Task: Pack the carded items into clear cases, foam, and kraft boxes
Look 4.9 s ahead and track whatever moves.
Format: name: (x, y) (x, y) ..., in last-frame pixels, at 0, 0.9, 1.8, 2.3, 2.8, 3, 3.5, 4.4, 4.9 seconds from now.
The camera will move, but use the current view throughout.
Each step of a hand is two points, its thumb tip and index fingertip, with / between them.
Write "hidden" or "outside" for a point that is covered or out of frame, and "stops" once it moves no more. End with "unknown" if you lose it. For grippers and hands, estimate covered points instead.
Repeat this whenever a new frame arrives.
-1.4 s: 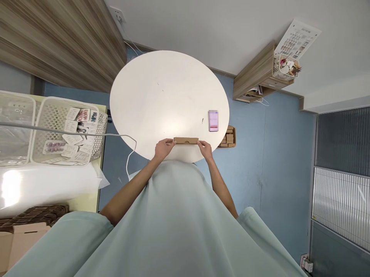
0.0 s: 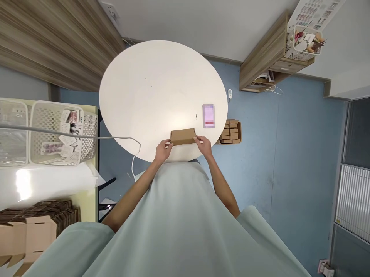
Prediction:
small closed kraft box: (183, 136) (199, 148) (240, 154) (251, 142) (235, 132) (230, 127) (229, 130) stops
left hand: (172, 144)/(171, 140) (192, 156)/(190, 153) (233, 158)/(231, 156) (246, 147)/(245, 145) unknown
right hand: (194, 138)/(194, 137) (213, 153)/(213, 152) (255, 164)/(253, 163) (265, 146)/(265, 148) (244, 133)/(246, 134) (239, 130)/(240, 130) (247, 137)/(249, 137) (263, 138)/(262, 137) (221, 163)/(222, 160)

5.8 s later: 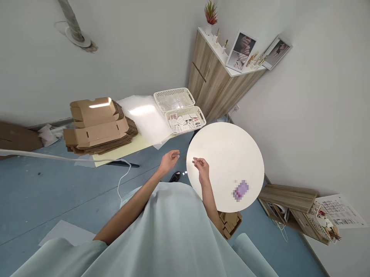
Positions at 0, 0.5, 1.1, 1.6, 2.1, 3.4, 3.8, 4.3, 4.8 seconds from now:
small card of press-on nails: hidden hidden (175, 126) (183, 121) (213, 140) (224, 150) (222, 150) (220, 148) (224, 148)
left hand: (178, 156)/(180, 152) (180, 134)/(183, 132) (182, 135)/(180, 129) (187, 132)/(185, 125) (214, 134)/(217, 141) (224, 149)/(228, 149) (220, 137)/(225, 150) (219, 143)/(223, 151) (221, 154)/(222, 147)
right hand: (195, 161)/(197, 161) (196, 151)/(198, 153) (192, 144)/(194, 148) (194, 142)/(195, 146) (210, 145)/(220, 143) (218, 153)/(224, 155) (219, 157)/(228, 151) (219, 154)/(227, 146) (225, 148)/(224, 151)

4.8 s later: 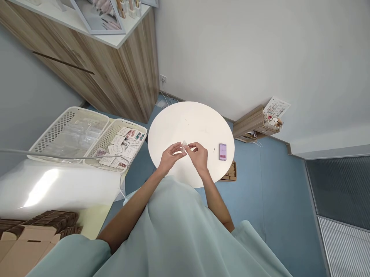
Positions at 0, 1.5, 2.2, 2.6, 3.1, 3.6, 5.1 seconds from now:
small card of press-on nails: (184, 145) (185, 149) (187, 153) (186, 157) (172, 165) (164, 168) hidden
left hand: (187, 153)/(182, 143) (189, 156)/(181, 145) (184, 154)/(181, 149) (185, 160)/(181, 155) (169, 167)/(165, 165) (159, 168)/(157, 167) (77, 170)/(86, 168)
right hand: (185, 145)/(187, 147) (190, 148)/(189, 150) (194, 149)/(192, 151) (185, 153)/(185, 153) (169, 162)/(169, 162) (159, 172)/(159, 159) (90, 144)/(98, 139)

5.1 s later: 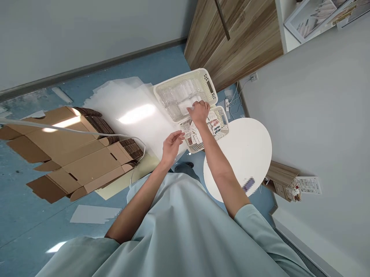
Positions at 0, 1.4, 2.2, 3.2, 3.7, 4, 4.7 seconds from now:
clear hinged plastic case: hidden (190, 104) (208, 140) (260, 199) (260, 198) (258, 198) (252, 193)
left hand: (184, 135)/(183, 132) (171, 149)/(172, 144) (205, 146)/(199, 137) (268, 199)/(261, 197) (266, 208)/(261, 191) (260, 205)/(258, 191) (249, 193)/(248, 181)
right hand: (187, 105)/(192, 104) (181, 112)/(185, 108) (215, 137)/(214, 137) (254, 204)/(263, 194) (256, 206)/(261, 193) (257, 207)/(258, 194) (264, 200)/(255, 194)

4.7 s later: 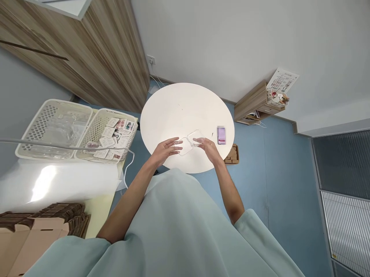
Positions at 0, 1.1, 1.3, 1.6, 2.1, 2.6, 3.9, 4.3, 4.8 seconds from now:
small card of press-on nails: hidden (162, 151) (164, 152) (167, 154) (188, 155) (190, 157) (190, 154) (184, 155) (162, 153)
clear hinged plastic case: (189, 143) (187, 153) (188, 153) (190, 153) (190, 151) (191, 152) (190, 153) (184, 154) (162, 153)
left hand: (180, 147)/(181, 138) (167, 155)/(158, 152) (170, 151)/(162, 151) (169, 154)/(163, 155) (187, 153)/(183, 154) (187, 156)/(182, 151) (188, 154)/(186, 150) (182, 157)/(179, 152) (154, 163)/(151, 158)
right hand: (200, 139)/(197, 141) (191, 151)/(192, 154) (192, 151)/(193, 154) (194, 151)/(195, 154) (195, 149)/(195, 152) (195, 150)/(194, 153) (189, 159)/(191, 150) (181, 161)/(183, 152) (165, 158)/(163, 152)

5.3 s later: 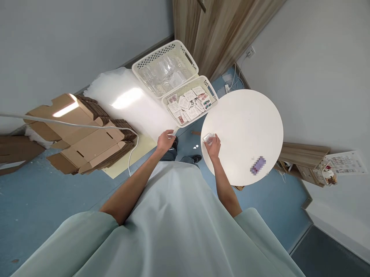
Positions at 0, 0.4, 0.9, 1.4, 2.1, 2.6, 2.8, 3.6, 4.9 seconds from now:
white foam sheet: hidden (144, 107) (148, 108) (160, 114) (212, 132) (232, 149) (233, 151) (232, 151) (226, 148)
left hand: (176, 137)/(174, 131) (169, 126)/(163, 116) (158, 125)/(164, 123) (158, 128)/(147, 117) (217, 138)/(216, 136) (233, 153)/(232, 153) (235, 154)/(234, 154) (239, 156)/(235, 156) (208, 146)/(212, 137)
right hand: (206, 141)/(209, 139) (187, 131)/(187, 130) (157, 123)/(161, 119) (161, 116)/(165, 120) (222, 147)/(223, 146) (244, 159)/(238, 160) (246, 159)/(241, 160) (240, 157)/(233, 159) (235, 159)/(234, 158)

